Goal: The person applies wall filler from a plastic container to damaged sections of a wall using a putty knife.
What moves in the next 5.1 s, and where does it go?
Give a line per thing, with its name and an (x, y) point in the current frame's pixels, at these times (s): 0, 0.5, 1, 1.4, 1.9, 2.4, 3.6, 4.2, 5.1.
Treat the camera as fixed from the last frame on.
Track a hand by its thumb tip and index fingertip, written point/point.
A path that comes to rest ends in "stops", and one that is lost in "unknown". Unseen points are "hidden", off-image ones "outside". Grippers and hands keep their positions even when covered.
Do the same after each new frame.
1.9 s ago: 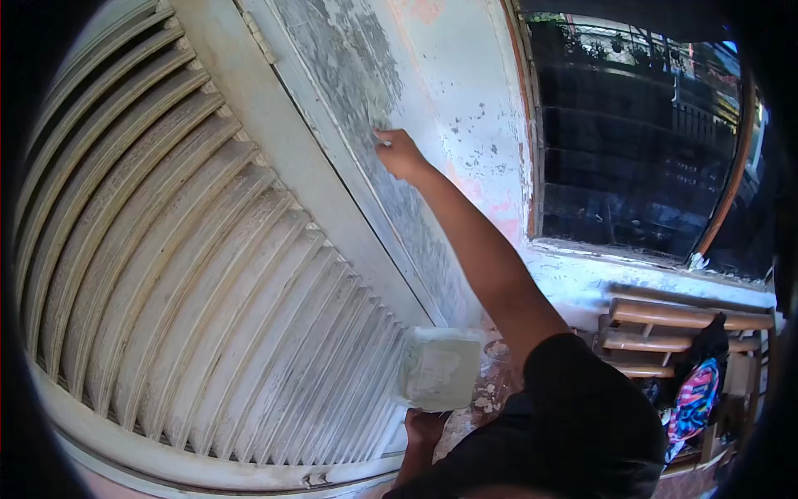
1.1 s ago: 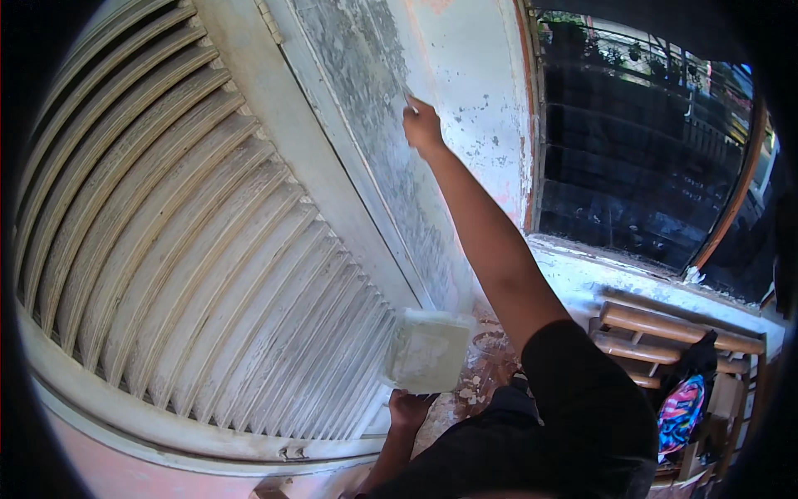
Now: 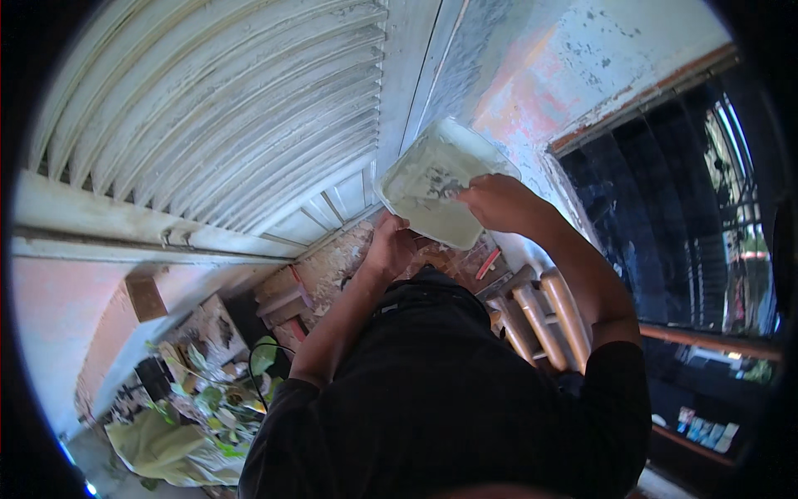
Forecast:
square plastic filler container: (441, 183) (474, 179) (483, 173) (465, 169) (409, 178) (394, 183) (381, 181) (395, 186) (381, 186)
steel putty knife with wooden handle: (454, 191) (500, 198) (536, 165) (569, 80) outside outside outside outside outside
left hand: (406, 220)/(420, 195) (451, 218)/(455, 195) (461, 212)/(463, 187) (431, 209)/(438, 186) (363, 209)/(383, 189) (343, 204)/(369, 192) (332, 197)/(357, 187) (340, 203)/(366, 192) (333, 207)/(358, 195)
right hand: (477, 204)/(463, 203) (518, 203)/(504, 202) (560, 168)/(541, 162) (584, 100)/(571, 73) outside outside outside outside outside

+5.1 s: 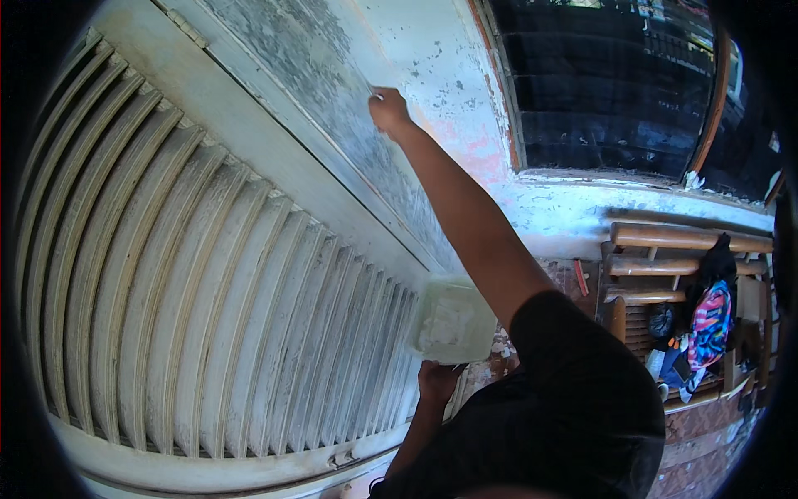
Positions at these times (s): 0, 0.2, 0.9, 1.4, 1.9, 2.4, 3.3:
square plastic filler container: (451, 322) (462, 317) (467, 308) (473, 300) (477, 296) (461, 315) (450, 327)
steel putty knife with wooden handle: (374, 95) (368, 96) (410, 160) (494, 217) (331, 52) (328, 34) (335, 27)
left hand: (435, 363)/(444, 340) (442, 358)/(450, 336) (445, 352)/(454, 329) (455, 346)/(463, 321) (469, 337)/(473, 315) (450, 356)/(455, 335) (434, 370)/(442, 350)
right hand: (368, 105)/(370, 96) (365, 107)/(368, 95) (423, 171)/(409, 163) (513, 232)/(496, 220) (334, 61)/(333, 46) (328, 49)/(330, 45) (337, 31)/(334, 32)

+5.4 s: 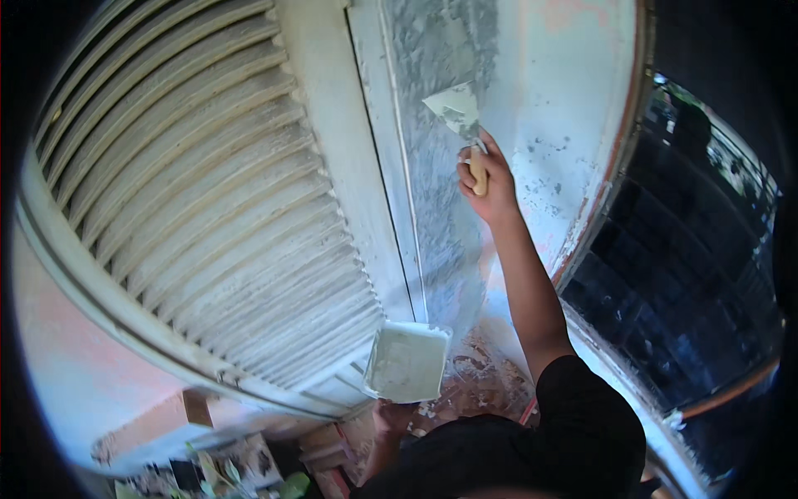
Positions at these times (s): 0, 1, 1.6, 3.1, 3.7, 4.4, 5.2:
square plastic filler container: (408, 362) outside outside hidden hidden hidden hidden
steel putty knife with wooden handle: (469, 132) (298, 481) outside hidden hidden hidden hidden
left hand: (384, 397)/(396, 379) outside outside unknown
right hand: (475, 152)/(469, 126) (292, 475)/(291, 479) outside unknown

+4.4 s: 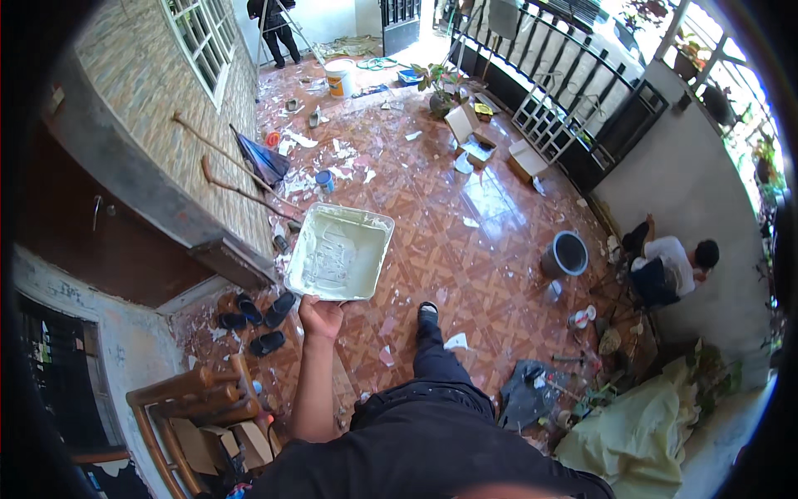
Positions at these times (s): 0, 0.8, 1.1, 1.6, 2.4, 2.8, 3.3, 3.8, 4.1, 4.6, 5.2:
square plastic filler container: (339, 252) (338, 125) (343, 77) (352, 74) (349, 97) (349, 98) (342, 106) (344, 87) (350, 56) (361, 25) (350, 55)
steel putty knife with wooden handle: (511, 274) (470, 127) (460, 116) (438, 129) (422, 137) (421, 134) (412, 136) stops
wide tarnished scraper with wooden handle: hidden (388, 105) (388, 105) (388, 105) (388, 105) (388, 105) (388, 107) (385, 70) (385, 34) (397, 18) (387, 33)
left hand: (314, 295)/(325, 269) (324, 137)/(329, 135) (332, 85)/(333, 87) (345, 72)/(342, 78) (341, 87)/(343, 92) (340, 88)/(342, 93) (334, 94)/(335, 100) (337, 81)/(334, 88) (344, 55)/(341, 60) (364, 28)/(357, 33) (357, 55)/(347, 64)
right hand: (517, 439)/(519, 436) (475, 138)/(474, 135) (462, 120)/(462, 120) (440, 131)/(440, 132) (423, 137)/(424, 139) (424, 133)/(426, 135) (394, 113)/(391, 112) (394, 79)/(394, 81) (392, 46)/(389, 47) (411, 29)/(401, 25) (397, 50)/(388, 45)

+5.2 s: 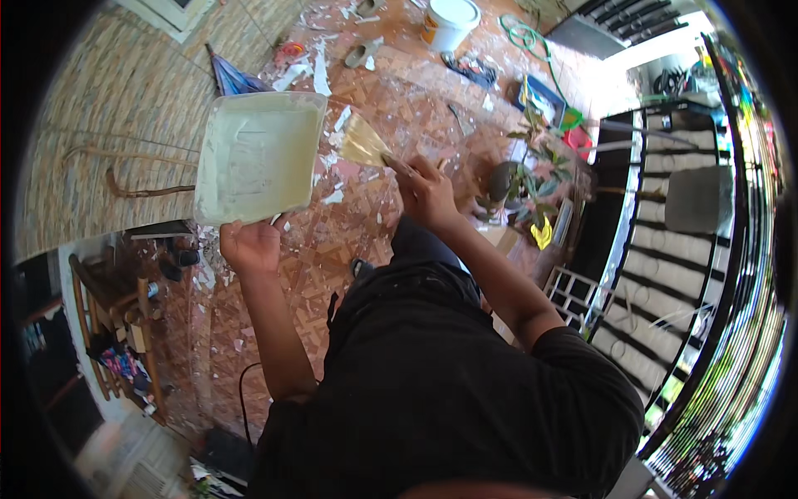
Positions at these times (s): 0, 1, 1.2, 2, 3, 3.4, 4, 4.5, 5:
square plastic filler container: (261, 157) (373, 45) (381, 48) (420, 0) outside outside outside outside (388, 50)
wide tarnished scraper with wooden handle: (378, 152) (451, 157) hidden hidden hidden hidden hidden (461, 170) (461, 170)
metal scraper with black handle: (459, 117) (459, 117) (458, 118) (490, 24) (480, 39) (487, 199) (447, 253) (459, 241) (448, 223)
left hand: (232, 219)/(242, 182) (353, 50)/(357, 49) (360, 46)/(362, 46) outside outside outside outside outside (369, 36)/(372, 37)
right hand: (401, 177)/(385, 157) (455, 165)/(458, 169) (453, 133)/(457, 137) (485, 55)/(484, 54) (484, 83)/(481, 71) (467, 211)/(471, 219) (435, 266)/(443, 267) (445, 254)/(440, 259) (438, 239)/(437, 240)

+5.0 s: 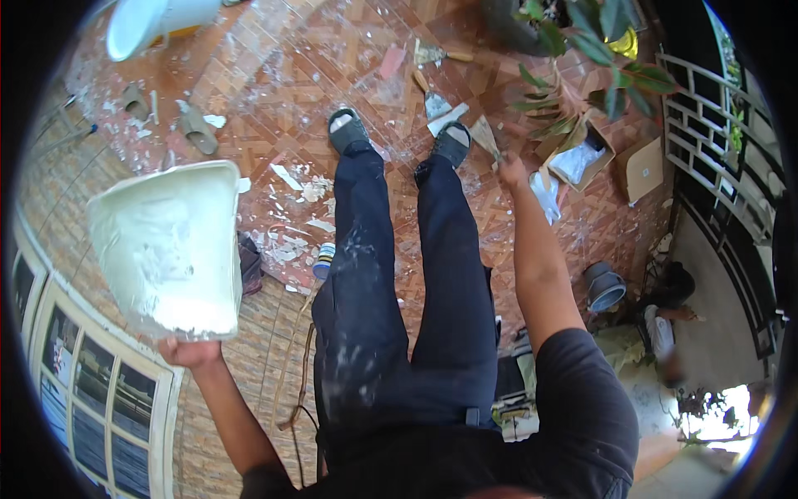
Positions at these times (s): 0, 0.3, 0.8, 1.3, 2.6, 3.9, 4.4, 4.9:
square plastic filler container: (172, 249) (194, 226) (206, 220) (230, 233) (407, 486) (497, 467) (534, 464) (561, 431)
wide tarnished scraper with wooden handle: (440, 55) (440, 55) (421, 62) (434, 76) (337, 320) (200, 464) (204, 455) (211, 468)
metal scraper with black handle: (491, 147) (446, 112) (432, 111) (432, 111) hidden hidden hidden hidden
left hand: (170, 342)/(159, 290) (192, 302)/(180, 264) (203, 286)/(208, 239) (211, 320)/(207, 266) (439, 494)/(422, 487) (500, 481)/(508, 464) (527, 475)/(540, 459) (561, 441)/(568, 424)
right hand: (497, 160)/(497, 158) (461, 131)/(457, 129) (438, 68)/(436, 57) (441, 92)/(447, 97) (356, 305)/(339, 290) (201, 459)/(201, 461) (201, 456)/(200, 454) (213, 464)/(209, 465)

